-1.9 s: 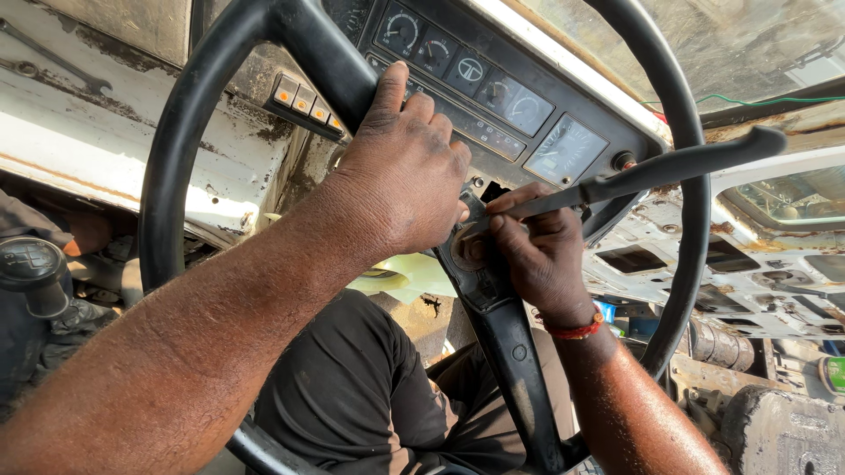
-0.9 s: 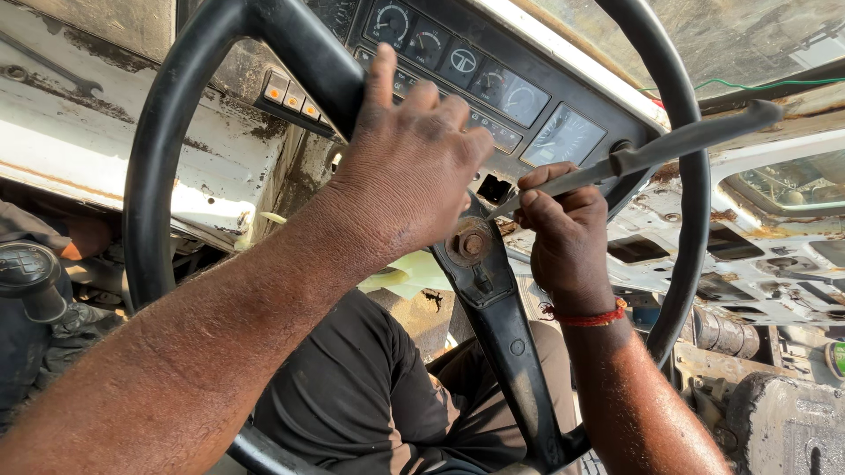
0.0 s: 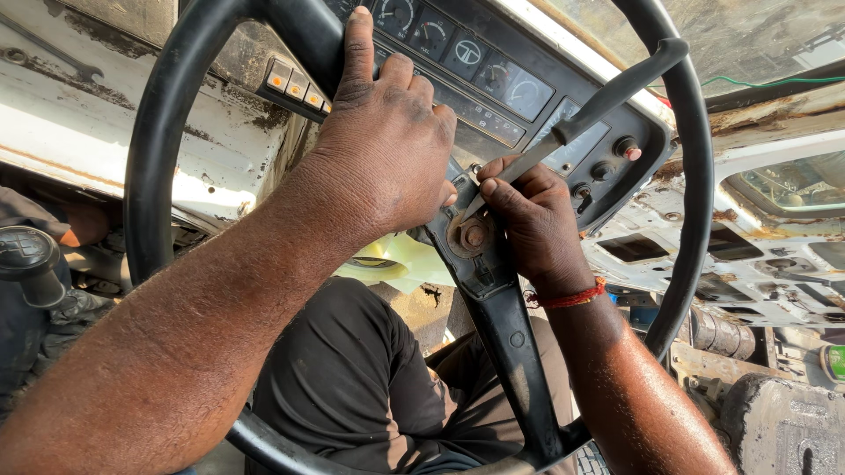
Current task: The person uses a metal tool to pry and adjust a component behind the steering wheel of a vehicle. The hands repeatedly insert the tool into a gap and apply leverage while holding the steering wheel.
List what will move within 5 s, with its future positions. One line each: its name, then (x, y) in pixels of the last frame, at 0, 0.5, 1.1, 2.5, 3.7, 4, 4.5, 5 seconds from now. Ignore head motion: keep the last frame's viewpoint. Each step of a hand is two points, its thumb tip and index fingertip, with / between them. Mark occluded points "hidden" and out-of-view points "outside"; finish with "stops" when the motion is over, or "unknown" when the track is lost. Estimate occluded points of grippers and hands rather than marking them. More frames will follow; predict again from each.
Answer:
black-handled knife: (565, 133) (574, 137) (624, 179) (633, 203) (758, 213) (742, 212) (700, 220) (709, 214)
left hand: (446, 182)/(411, 117) (447, 186)/(410, 126) (464, 196)/(447, 137) (459, 200)/(419, 138) (457, 196)/(414, 140) (458, 197)/(414, 139) (460, 194)/(418, 134) (458, 204)/(416, 139)
right hand: (487, 184)/(484, 180) (502, 185)/(495, 183) (523, 185)/(515, 172) (555, 134)/(541, 109) (775, 135)/(768, 91) (766, 138)/(737, 96) (699, 153)/(655, 126) (712, 157)/(686, 99)

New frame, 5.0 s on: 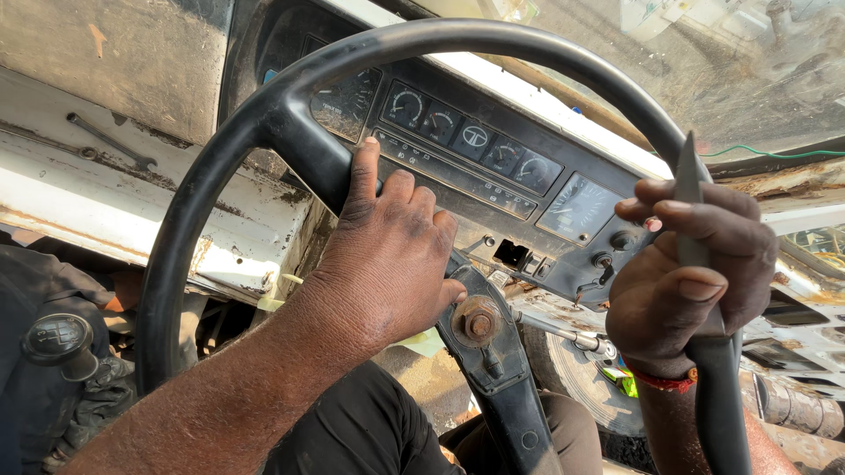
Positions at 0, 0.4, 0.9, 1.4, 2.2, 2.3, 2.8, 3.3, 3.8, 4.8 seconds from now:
black-handled knife: (713, 343) (765, 330) (819, 344) (815, 347) (702, 316) (691, 303) (826, 259) (784, 272) (773, 274) (752, 322)
left hand: (458, 296)/(415, 232) (457, 294)/(413, 230) (457, 294)/(414, 230) (459, 291)/(414, 229) (456, 293)/(414, 229) (458, 296)/(415, 231) (454, 294)/(411, 231) (453, 299)/(413, 233) (453, 305)/(410, 242) (450, 314)/(415, 232)
right hand: (707, 288)/(680, 211) (786, 254)/(757, 185) outside/(814, 173) (842, 258)/(809, 177) (649, 227)/(617, 211) (612, 252)/(575, 253) (805, 191)/(765, 170) (766, 198)/(728, 175) (750, 190)/(721, 157) (718, 229)/(664, 201)

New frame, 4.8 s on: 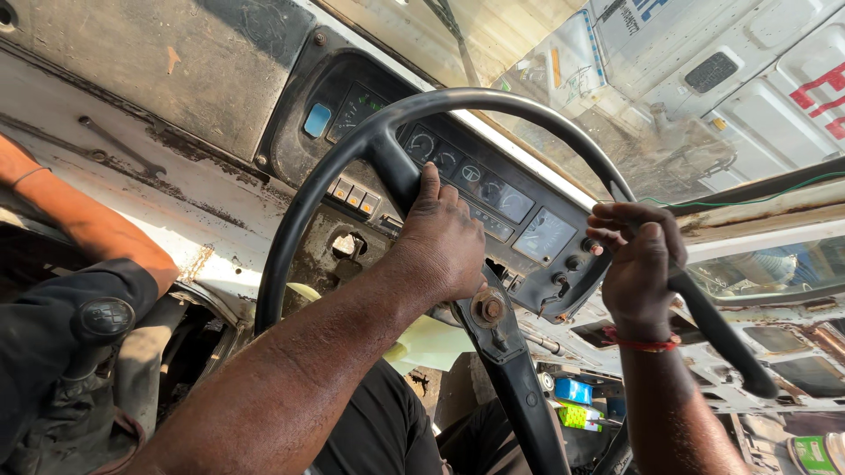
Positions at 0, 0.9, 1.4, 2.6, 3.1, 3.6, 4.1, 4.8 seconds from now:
black-handled knife: (677, 280) (675, 293) (624, 273) (583, 269) (568, 259) (561, 268) (560, 263) (576, 204)
left hand: (482, 286)/(453, 228) (481, 282)/(451, 231) (517, 290)/(497, 273) (540, 283)/(516, 270) (531, 267)/(513, 258) (507, 285)/(548, 258) (525, 281)/(546, 254) (528, 221)/(532, 204)
right hand: (657, 224)/(625, 209) (636, 243)/(600, 228) (573, 264)/(559, 256) (644, 286)/(621, 259) (616, 273)/(615, 255) (569, 277)/(573, 253) (552, 274)/(575, 253) (632, 221)/(587, 169)

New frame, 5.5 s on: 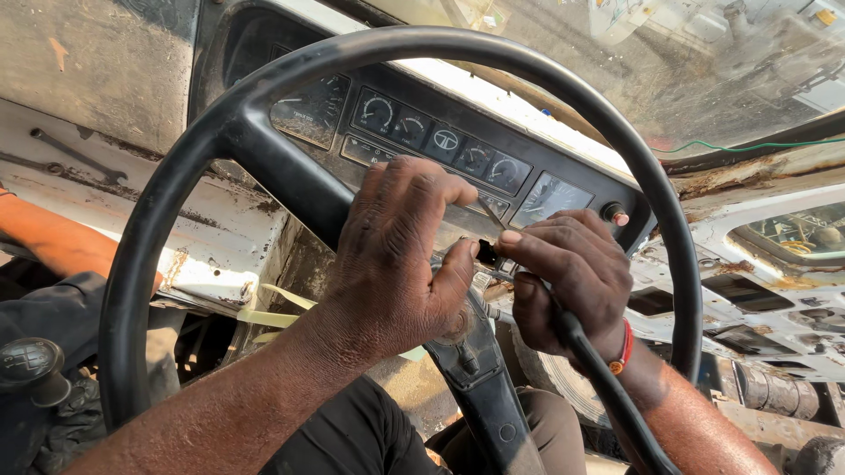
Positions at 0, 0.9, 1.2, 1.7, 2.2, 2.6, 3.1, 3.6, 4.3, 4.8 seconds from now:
black-handled knife: (566, 325) (670, 250) (641, 271) (557, 300) (683, 250) (688, 250) (635, 186) (659, 218) (684, 276) (703, 233)
left hand: (462, 245)/(464, 192) (439, 302)/(412, 243) (439, 309)/(406, 245) (442, 312)/(415, 240) (445, 310)/(409, 245) (442, 309)/(409, 247) outside/(564, 417) (524, 388)/(520, 333) (437, 302)/(401, 248) (440, 303)/(403, 248)
right hand: (521, 255)/(508, 239) (637, 203)/(609, 184) (609, 221)/(582, 201) (500, 262)/(499, 232) (667, 192)/(631, 168) (675, 198)/(641, 171) (656, 215)/(618, 186) (646, 240)/(626, 195) (670, 235)/(684, 187) (695, 176)/(705, 147)

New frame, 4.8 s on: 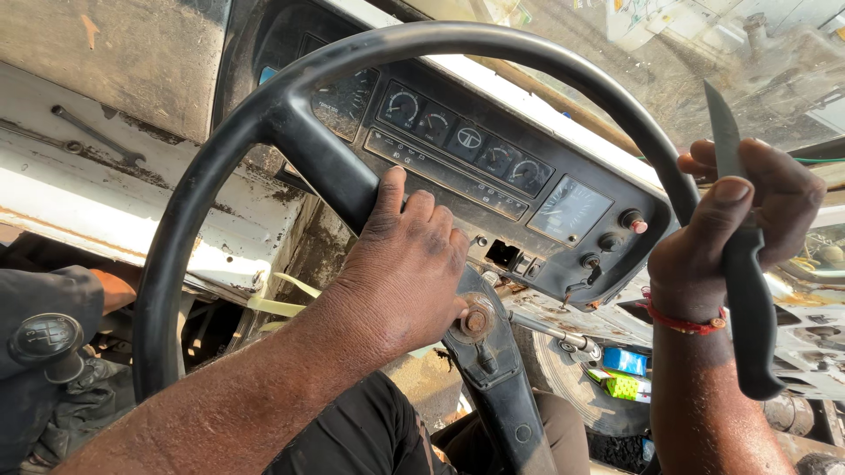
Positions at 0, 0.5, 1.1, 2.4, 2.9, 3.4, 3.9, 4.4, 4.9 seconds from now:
black-handled knife: (742, 247) (669, 256) (626, 313) (629, 270) (644, 261) (652, 272) (632, 276) (625, 288) (594, 290)
left hand: (460, 302)/(426, 245) (438, 274)/(430, 240) stops
right hand: (739, 187)/(748, 158) (617, 242)/(582, 245) (498, 304)/(493, 298) (509, 292)/(506, 286) (534, 293)/(523, 301) (527, 286)/(514, 280) (519, 289)/(505, 272) (504, 293)/(514, 283) (483, 311)/(489, 301)

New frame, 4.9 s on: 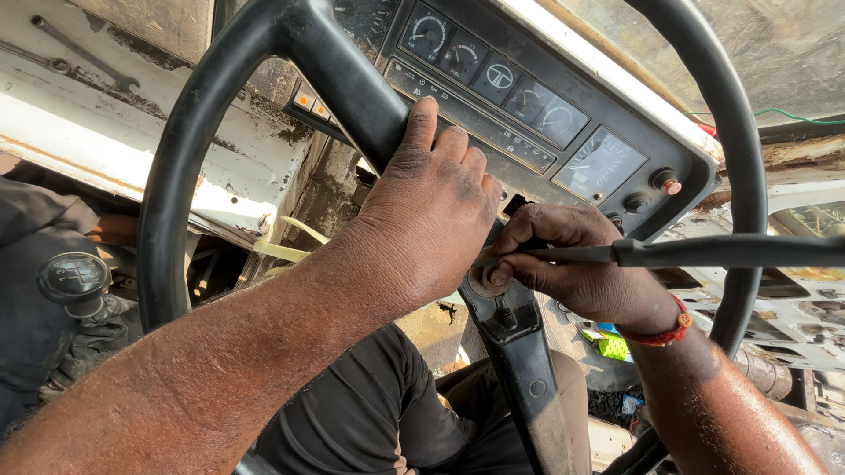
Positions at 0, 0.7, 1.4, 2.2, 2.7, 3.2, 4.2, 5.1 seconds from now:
black-handled knife: (630, 252) (630, 236) (645, 222) (650, 222) (658, 224) (658, 213) (701, 209) (750, 217)
right hand: (504, 269)/(512, 259) (501, 256)/(511, 251) (506, 250)/(513, 241) (507, 246)/(510, 242) (520, 241)/(527, 237) (536, 221)/(539, 215) (585, 186)/(573, 178) (686, 186)/(640, 183)

